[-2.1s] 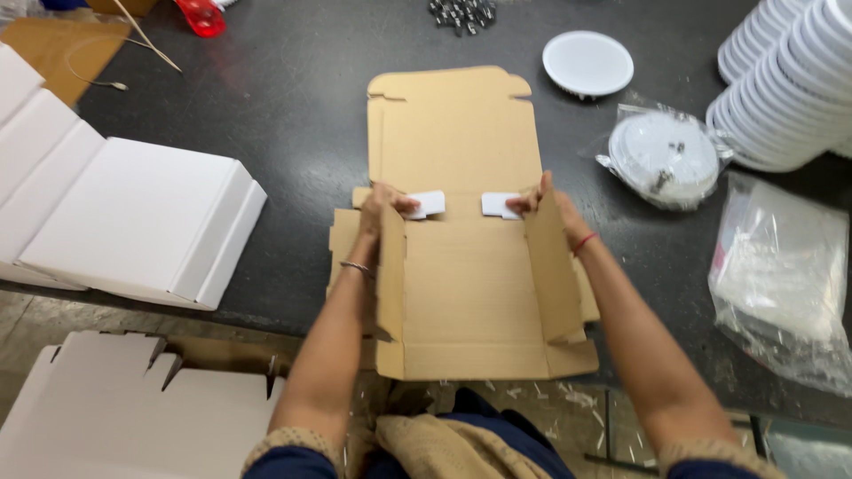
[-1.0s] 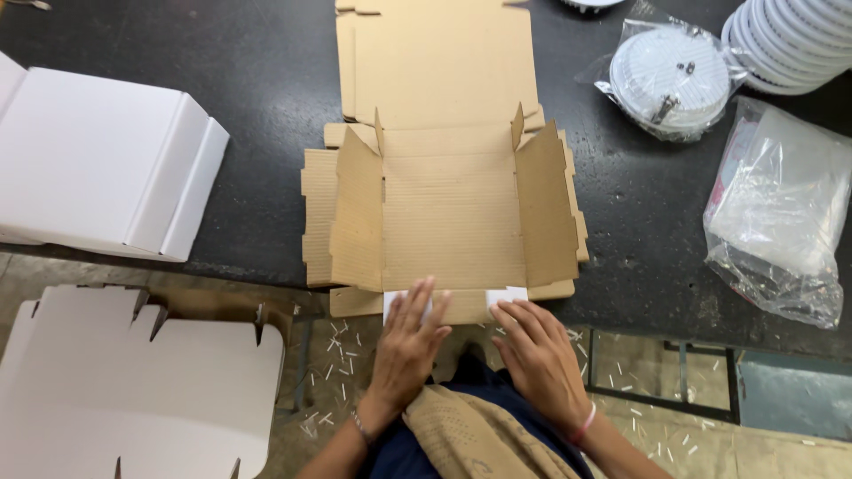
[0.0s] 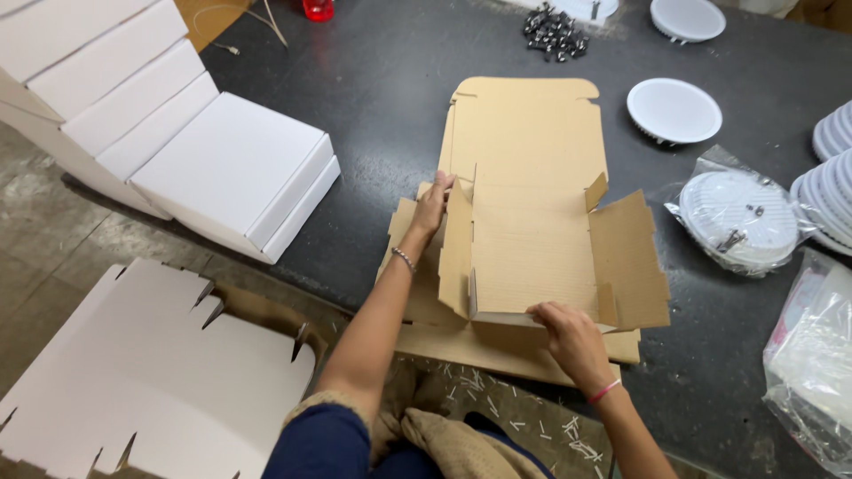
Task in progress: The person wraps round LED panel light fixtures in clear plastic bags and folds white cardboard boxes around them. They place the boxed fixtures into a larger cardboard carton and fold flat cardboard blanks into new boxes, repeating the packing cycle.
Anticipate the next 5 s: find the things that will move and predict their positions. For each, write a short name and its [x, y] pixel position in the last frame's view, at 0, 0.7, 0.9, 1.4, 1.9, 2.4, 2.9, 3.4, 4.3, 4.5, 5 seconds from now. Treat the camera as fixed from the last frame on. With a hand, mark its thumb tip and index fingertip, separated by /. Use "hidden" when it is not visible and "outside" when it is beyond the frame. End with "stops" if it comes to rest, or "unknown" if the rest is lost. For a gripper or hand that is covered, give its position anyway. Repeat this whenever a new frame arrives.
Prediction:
white and brown cardboard mailer box: [532, 233] [539, 212] [533, 220] [532, 230] [522, 222] [552, 250] [552, 246] [545, 219] [554, 230] [552, 232] [544, 232]
left hand: [440, 169]/[457, 176] [454, 184]/[464, 195] [455, 198]/[446, 193] [483, 230]/[453, 212] [460, 229]/[441, 204] [541, 328]/[525, 291] [532, 325]/[512, 307] [490, 269]/[487, 266] [451, 240]/[448, 229] [523, 345]/[490, 295] [490, 302]/[482, 283]
right hand: [542, 322]/[531, 314] [540, 330]/[531, 322] [524, 341]/[495, 308] [511, 342]/[500, 331] [462, 321]/[484, 299] [558, 337]/[556, 319] [532, 327]/[551, 328] [502, 320]/[519, 309] [564, 336]/[557, 291] [579, 317]/[561, 300] [568, 291]/[552, 283]

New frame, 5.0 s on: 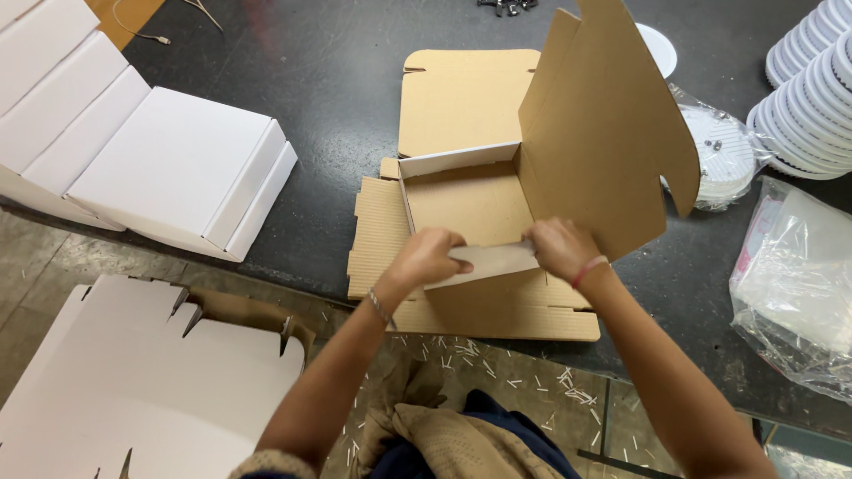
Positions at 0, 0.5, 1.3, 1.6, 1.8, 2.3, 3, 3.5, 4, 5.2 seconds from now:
white and brown cardboard mailer box: [513, 193] [514, 188] [463, 178] [452, 182] [451, 185] [472, 178] [472, 178] [481, 167] [472, 230] [479, 140]
round LED panel light in clear plastic bag: [719, 156] [719, 156] [719, 156] [719, 156] [706, 151] [654, 239] [462, 234] [462, 234] [462, 234] hidden
left hand: [466, 270]/[457, 252] [481, 277]/[474, 258] [528, 280]/[502, 248] [500, 301]/[495, 256] [481, 297]/[486, 275] [442, 250]/[432, 232] [366, 205]/[347, 186] [409, 93]/[399, 72] [372, 193]/[404, 191] [422, 89]/[385, 41]
right hand: [541, 248]/[525, 242] [522, 279]/[513, 242] [529, 229]/[540, 201] [651, 186]/[679, 150] [661, 190]/[670, 163] [710, 202]/[692, 174] [509, 249]/[503, 234] [567, 111]/[587, 91] [565, 221]/[547, 208] [563, 105]/[585, 81]

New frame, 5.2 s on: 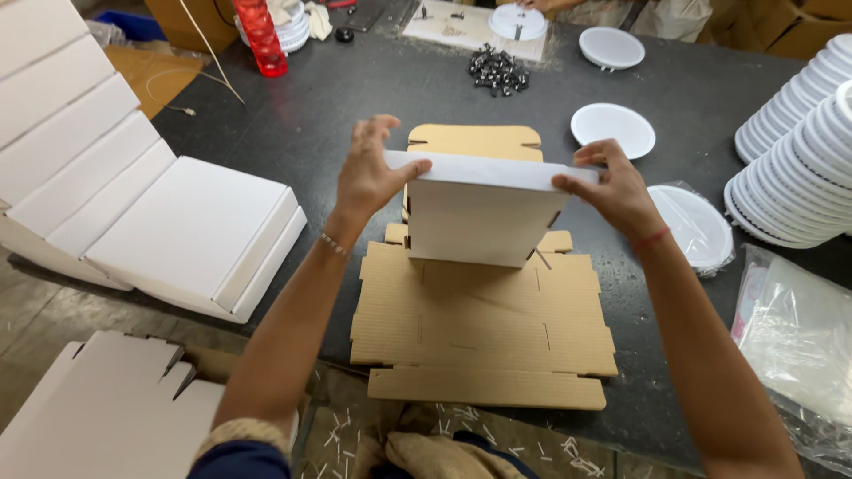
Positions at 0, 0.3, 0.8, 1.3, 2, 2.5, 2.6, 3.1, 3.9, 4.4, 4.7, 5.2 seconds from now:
white and brown cardboard mailer box: [479, 210] [481, 212] [484, 203] [484, 206] [481, 212] [480, 210] [479, 210] [482, 212] [486, 275] [473, 316] [456, 329] [302, 210]
left hand: [428, 166]/[395, 125] [425, 183]/[407, 170] [421, 129]/[415, 132] [423, 135]/[417, 135] [414, 216]/[414, 173] [401, 208]/[414, 164] [396, 210]/[414, 163] [388, 232]/[410, 169] [374, 335]/[392, 270] [359, 315]/[378, 315] [351, 309]/[360, 318] [323, 333]/[322, 331]
right hand: [556, 182]/[574, 161] [573, 204]/[574, 174] [579, 165]/[578, 161] [580, 173]/[576, 153] [557, 218]/[566, 193] [543, 255]/[553, 247] [547, 256]/[559, 251] [513, 290]/[517, 283] [588, 259]/[529, 272] [546, 322]/[523, 321] [519, 331]/[511, 312] [371, 292]/[367, 234]

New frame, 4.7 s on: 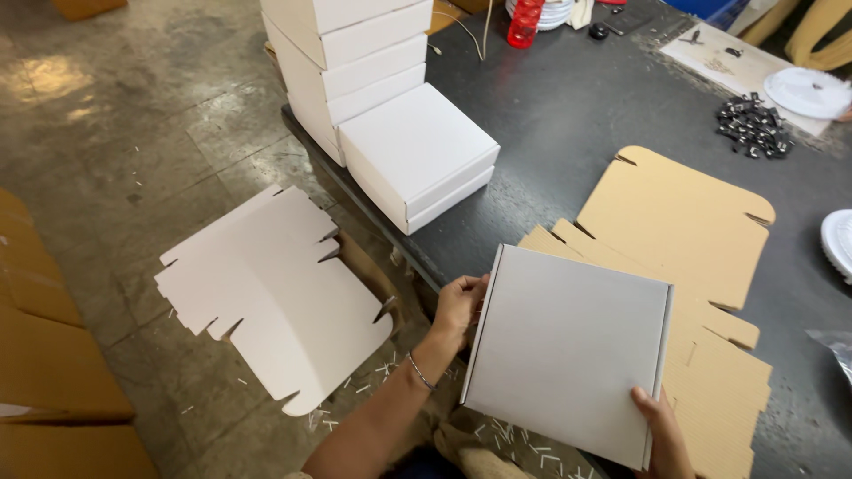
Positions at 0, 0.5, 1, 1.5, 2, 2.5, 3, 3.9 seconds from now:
white and brown cardboard mailer box: [570, 349] [500, 167] [441, 141] [424, 121] [416, 121] stops
brown and white cardboard box blank: [686, 279] [686, 279] [686, 279] [686, 279] [624, 314] [613, 314] [619, 313] [647, 307]
left hand: [489, 274]/[490, 287] [452, 281]/[451, 278] [395, 276]/[389, 264] [429, 266]/[430, 257] [479, 319]/[478, 295] [478, 297]/[475, 280] [494, 310]/[468, 265] [512, 311]/[523, 301]
right hand: [639, 390]/[633, 369] [522, 270]/[550, 219] [458, 215]/[488, 164] [410, 201]/[447, 157] [651, 345]/[696, 337] [697, 416]/[752, 430] [696, 413]/[752, 424] [701, 410]/[748, 420]

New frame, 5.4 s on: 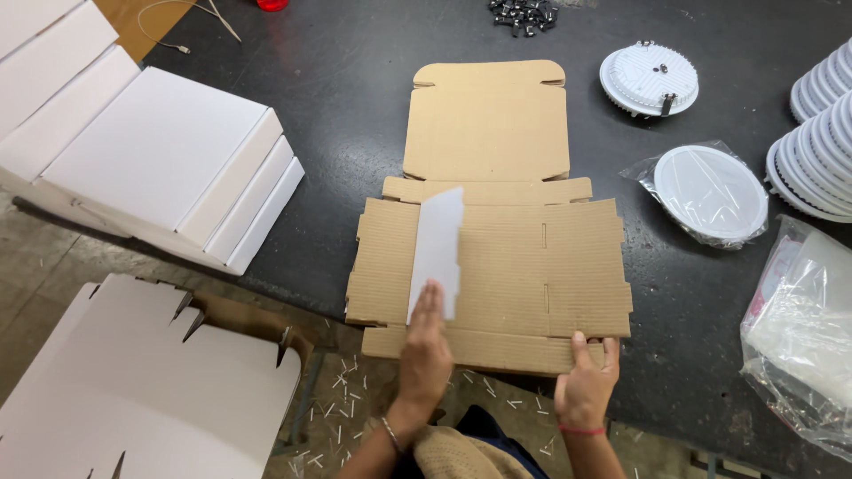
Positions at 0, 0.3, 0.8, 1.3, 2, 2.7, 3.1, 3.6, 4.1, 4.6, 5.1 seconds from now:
left hand: [435, 325]/[432, 284] [490, 345]/[465, 296] [417, 203]/[430, 222] [445, 224]/[443, 198] [468, 201]/[458, 205] [345, 218]/[361, 216] [449, 410]/[444, 370] [494, 355]/[487, 332] [475, 371]/[455, 303] [445, 310]/[434, 260] [371, 180]/[393, 178]
right hand: [578, 336]/[595, 318] [477, 345]/[505, 303] [583, 226]/[559, 229] [540, 248]/[577, 225] [538, 224]/[544, 225] [643, 275]/[613, 274] [512, 420]/[517, 391] [501, 422]/[507, 377] [508, 421]/[510, 385] [490, 380]/[480, 348] [517, 348]/[507, 336]

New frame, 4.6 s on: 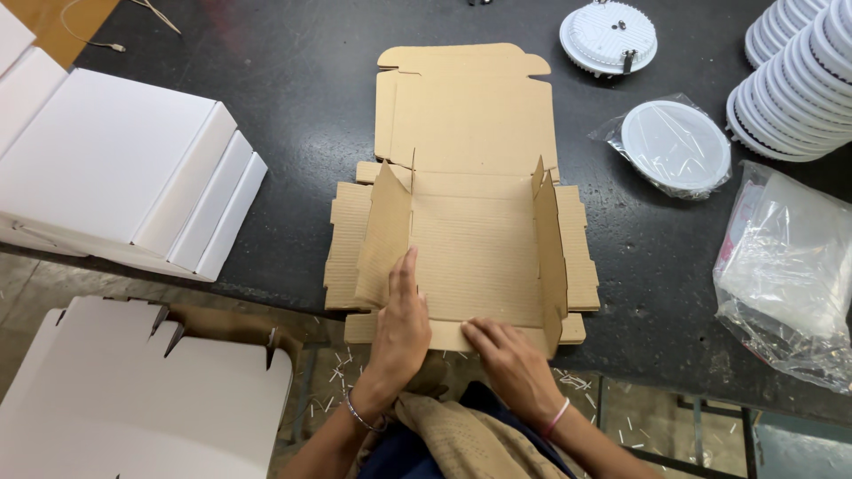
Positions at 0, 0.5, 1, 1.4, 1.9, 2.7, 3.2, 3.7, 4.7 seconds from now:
brown and white cardboard box blank: [473, 220] [476, 208] [481, 224] [473, 223] [479, 209] [489, 188] [492, 188] [505, 180] [527, 199]
left hand: [427, 290]/[410, 242] [336, 167]/[360, 163] [393, 170]/[422, 176] [378, 177]/[410, 182] [378, 183]/[419, 195] [437, 207]/[415, 188] [440, 204]/[417, 191] [438, 254]/[423, 252] [500, 281]/[490, 271]
right hand: [479, 353]/[466, 324] [502, 319]/[491, 309] [506, 351]/[497, 338] [600, 230]/[594, 232] [540, 200]/[551, 185] [495, 314]/[465, 292] [501, 316]/[513, 273] [508, 297]/[504, 277] [520, 294]/[532, 290]

